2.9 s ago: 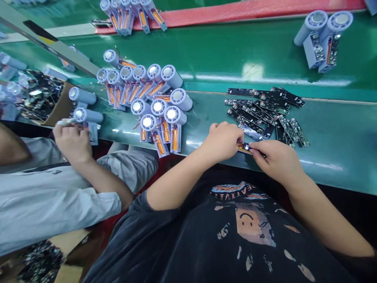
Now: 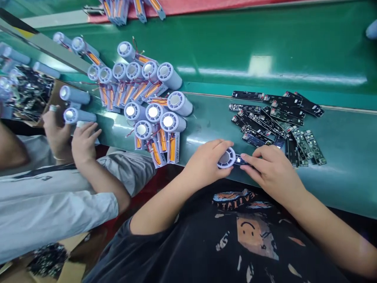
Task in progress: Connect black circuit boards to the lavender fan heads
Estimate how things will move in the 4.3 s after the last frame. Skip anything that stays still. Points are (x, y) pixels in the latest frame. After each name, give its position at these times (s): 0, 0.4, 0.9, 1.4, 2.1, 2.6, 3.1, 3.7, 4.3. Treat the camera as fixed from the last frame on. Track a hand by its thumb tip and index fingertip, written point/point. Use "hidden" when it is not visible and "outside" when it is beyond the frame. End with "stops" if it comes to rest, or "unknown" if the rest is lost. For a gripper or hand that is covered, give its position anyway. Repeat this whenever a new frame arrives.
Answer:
lavender fan with black circuit board: (231, 160) (232, 161) (287, 152) (374, 138) stops
narrow black circuit board: hidden hidden hidden hidden (281, 136) (289, 156) (283, 172) (289, 166) (289, 166)
left hand: (229, 164)/(234, 146) (230, 164)/(235, 147) (198, 163)/(201, 154) (220, 164)/(225, 160) (236, 166)/(235, 167) unknown

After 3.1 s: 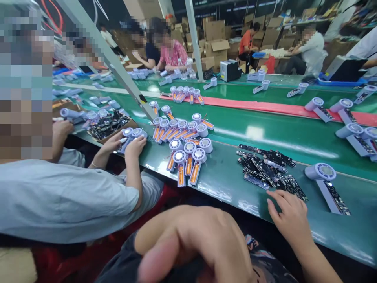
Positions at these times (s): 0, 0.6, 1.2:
left hand: (214, 263)/(239, 249) (229, 155)/(233, 150) (232, 127)/(231, 121)
right hand: (270, 198)/(268, 193) (276, 197)/(278, 188) (274, 199)/(275, 188)

